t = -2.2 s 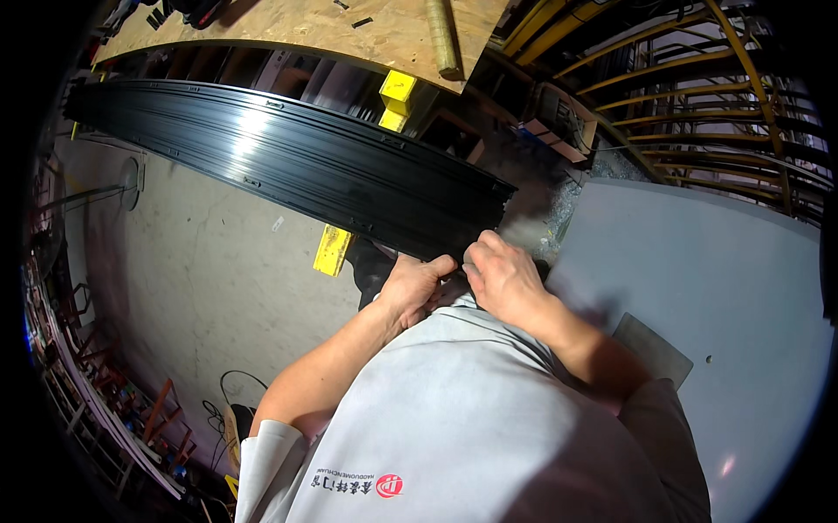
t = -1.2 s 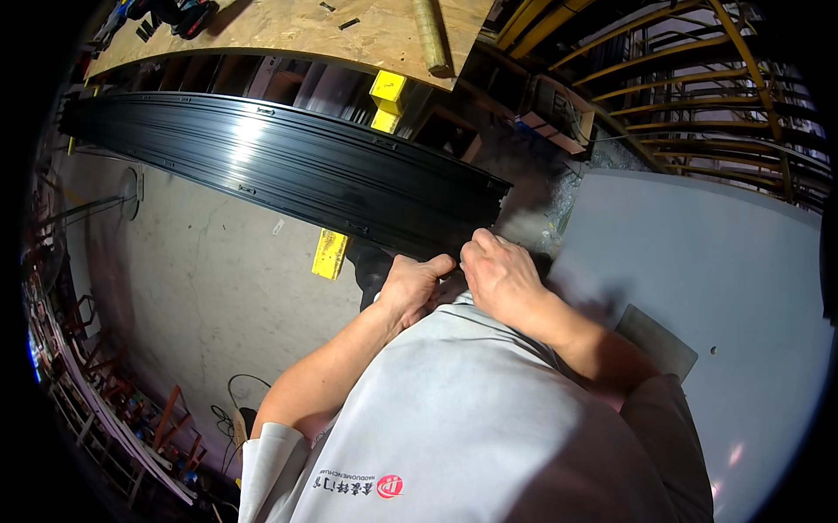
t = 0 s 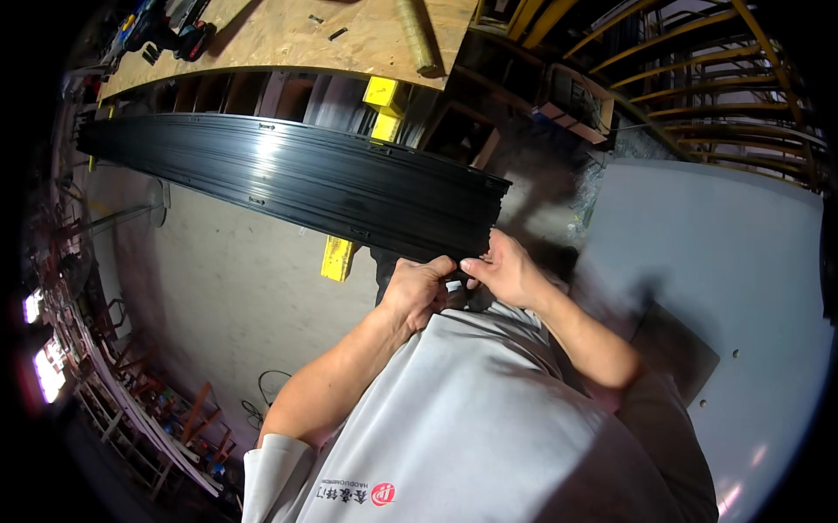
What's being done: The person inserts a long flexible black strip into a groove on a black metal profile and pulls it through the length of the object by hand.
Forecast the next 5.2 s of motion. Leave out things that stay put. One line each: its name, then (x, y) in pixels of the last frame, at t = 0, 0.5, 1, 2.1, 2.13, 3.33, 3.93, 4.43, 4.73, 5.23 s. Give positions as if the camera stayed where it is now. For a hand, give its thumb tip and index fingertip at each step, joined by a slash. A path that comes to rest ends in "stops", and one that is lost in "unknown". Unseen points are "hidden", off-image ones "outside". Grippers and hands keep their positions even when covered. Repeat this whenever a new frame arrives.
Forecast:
long black grooved metal profile: (295, 173) (292, 172) (295, 170) (295, 166) (293, 166) (235, 131) (214, 133) (250, 141) (264, 144) (228, 136)
small black plastic clips: hidden hidden hidden hidden hidden hidden hidden (217, 199) (215, 196) (167, 139)
left hand: (450, 264)/(456, 264) (453, 258)/(444, 276) (454, 258)/(446, 274) (461, 261)/(457, 270) (461, 261)/(459, 268) (425, 240)/(417, 264) (247, 186)/(247, 202) (222, 175)/(220, 189) (216, 177)/(215, 190) (209, 194)/(201, 211)
right hand: (465, 263)/(463, 243) (476, 267)/(484, 261) (479, 269)/(485, 262) (484, 259)/(503, 234) (481, 259)/(498, 235) (495, 245)/(505, 258) (510, 257)/(511, 265) (467, 251)/(483, 251) (454, 247)/(470, 252) (519, 263)/(528, 270)

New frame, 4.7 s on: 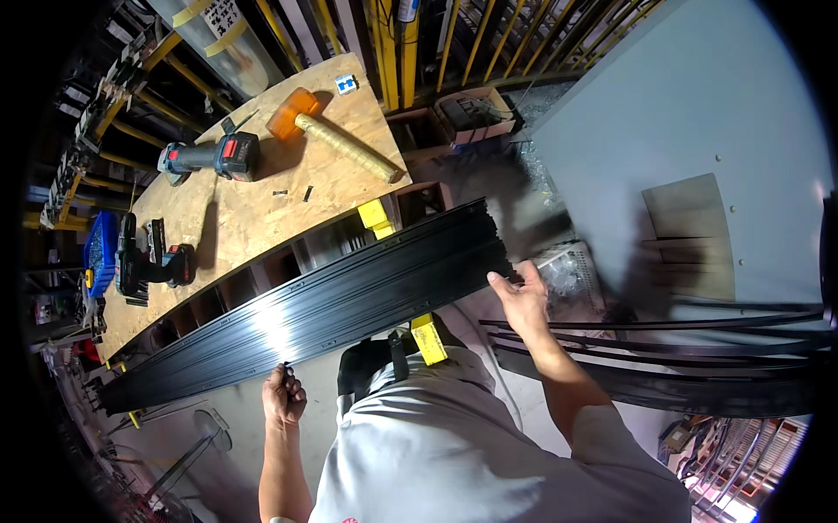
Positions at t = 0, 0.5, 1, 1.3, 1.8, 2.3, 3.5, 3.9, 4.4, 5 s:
long black grooved metal profile: (295, 318) (246, 337) (220, 358) (392, 206) stops
long flexible black strip: hidden hidden hidden hidden hidden (567, 491) (567, 491) (776, 395) (784, 388) (784, 388)
small black plastic clips: (288, 379) (210, 360) (152, 338) hidden hidden hidden hidden hidden hidden hidden
left hand: (279, 364)/(285, 375) (288, 377)/(291, 393) (143, 326)/(143, 326) (123, 329)/(124, 332) (80, 297)/(87, 284) unknown
right hand: (492, 279)/(505, 274) (538, 256)/(547, 254) (408, 294)/(420, 282) (266, 334)/(272, 325) (273, 410)/(279, 402) (287, 442)/(296, 437) (616, 381)/(623, 379) (698, 327)/(701, 338) (701, 347)/(705, 353) (703, 335)/(698, 342)

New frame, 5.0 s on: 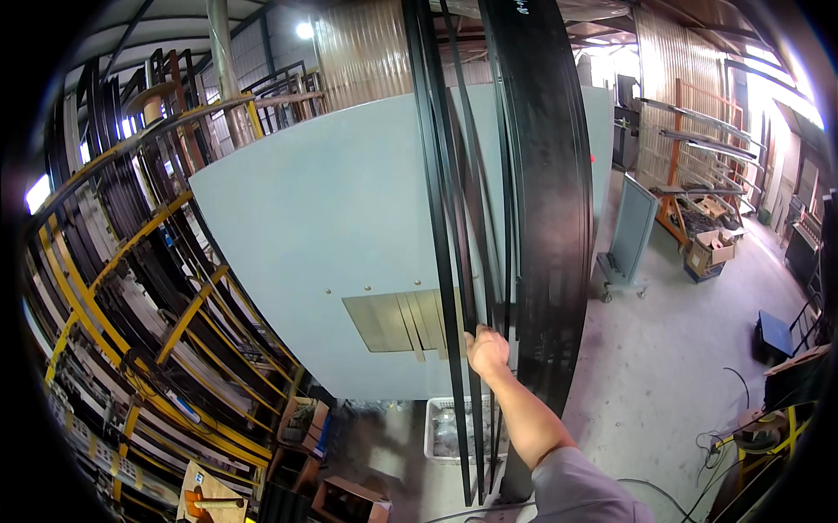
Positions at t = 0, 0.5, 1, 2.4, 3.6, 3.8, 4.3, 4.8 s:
long flexible black strip: (508, 235) (506, 228) (478, 247) hidden hidden hidden hidden hidden
long flexible black strip: (504, 235) (509, 228) (480, 240) hidden hidden hidden hidden hidden
right hand: (466, 335)/(479, 337) (480, 274)/(509, 253) (472, 271)/(480, 269) unknown

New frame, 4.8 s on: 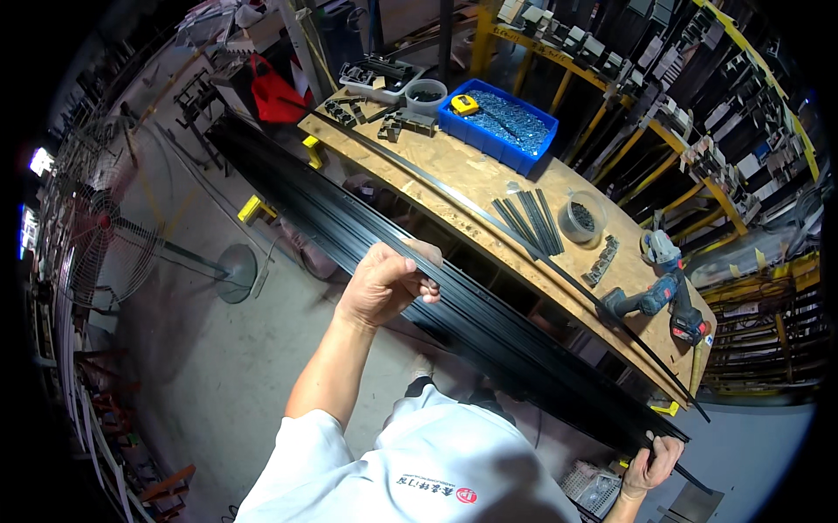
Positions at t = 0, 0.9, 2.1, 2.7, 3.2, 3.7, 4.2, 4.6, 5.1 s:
long flexible black strip: (445, 281) (349, 268) (355, 264) (365, 277) (371, 288) (469, 358) (502, 382) (509, 379) (511, 383)
left hand: (412, 259)/(431, 265) (316, 230)/(325, 236) (336, 235)/(338, 247) (335, 236)/(336, 253) (328, 240)/(330, 253) (328, 238)/(335, 237) (306, 227)/(306, 232) (311, 224)/(311, 227) (312, 233)/(312, 232)
right hand: (650, 450)/(657, 440) (591, 430)/(594, 425) (577, 404)/(583, 394) (562, 405)/(570, 396) (558, 407)/(560, 399) (573, 426)/(577, 419) (574, 424)/(579, 421) stops

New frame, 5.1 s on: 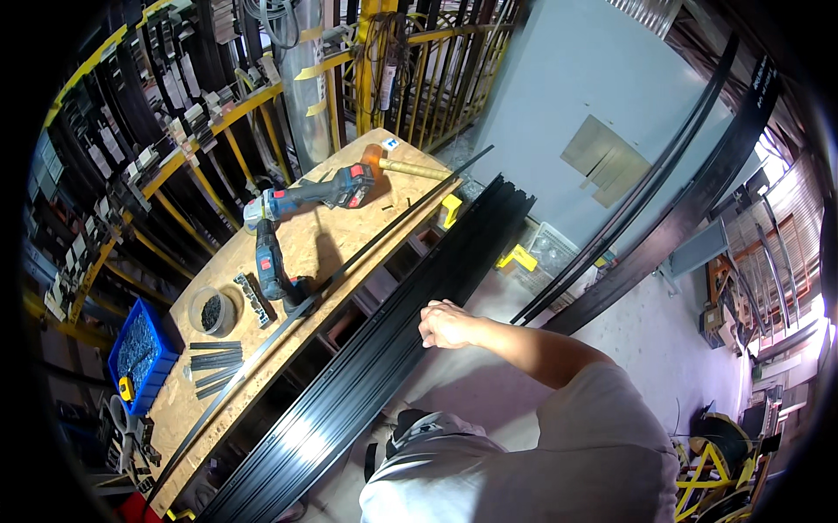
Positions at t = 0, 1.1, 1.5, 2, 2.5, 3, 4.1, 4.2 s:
long black grooved metal profile: (347, 390) (347, 390) (347, 390) (347, 390) outside stops
long flexible black strip: (369, 403) (249, 522) outside outside outside stops
right hand: (423, 348)/(425, 342) (268, 517)/(263, 510) outside outside/(301, 520) outside stops

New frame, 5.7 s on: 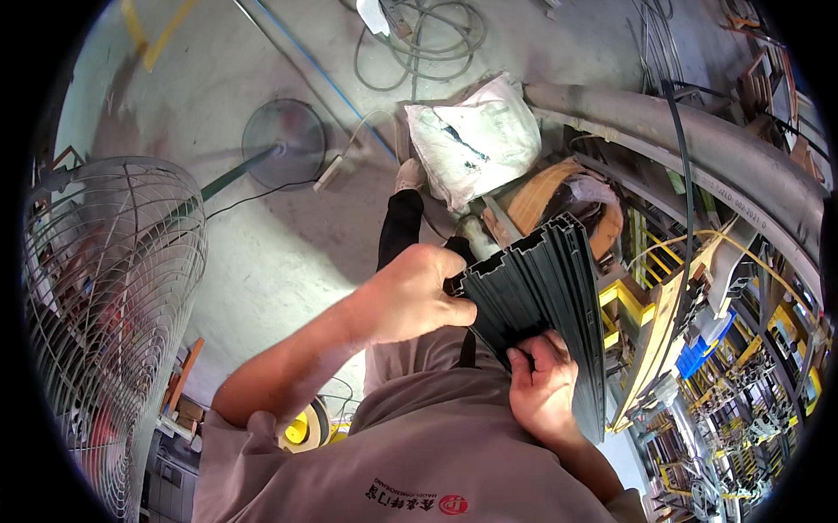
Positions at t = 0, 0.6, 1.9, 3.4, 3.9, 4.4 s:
long black grooved metal profile: (550, 307) (545, 308) (529, 328) (534, 332) (537, 334) (556, 337)
long flexible black strip: (495, 349) (475, 322) (535, 393) (499, 364) (538, 396) (542, 395)
left hand: (468, 310)/(440, 304) (455, 306)/(437, 306) (446, 292)/(444, 292) (483, 340)/(487, 329) (494, 357)/(487, 368) (527, 369)/(531, 368)
right hand: (516, 355)/(523, 357) (489, 334)/(508, 341) (522, 375)/(538, 388) (508, 358)/(519, 368) (549, 407)/(555, 409) (548, 399)/(554, 397)

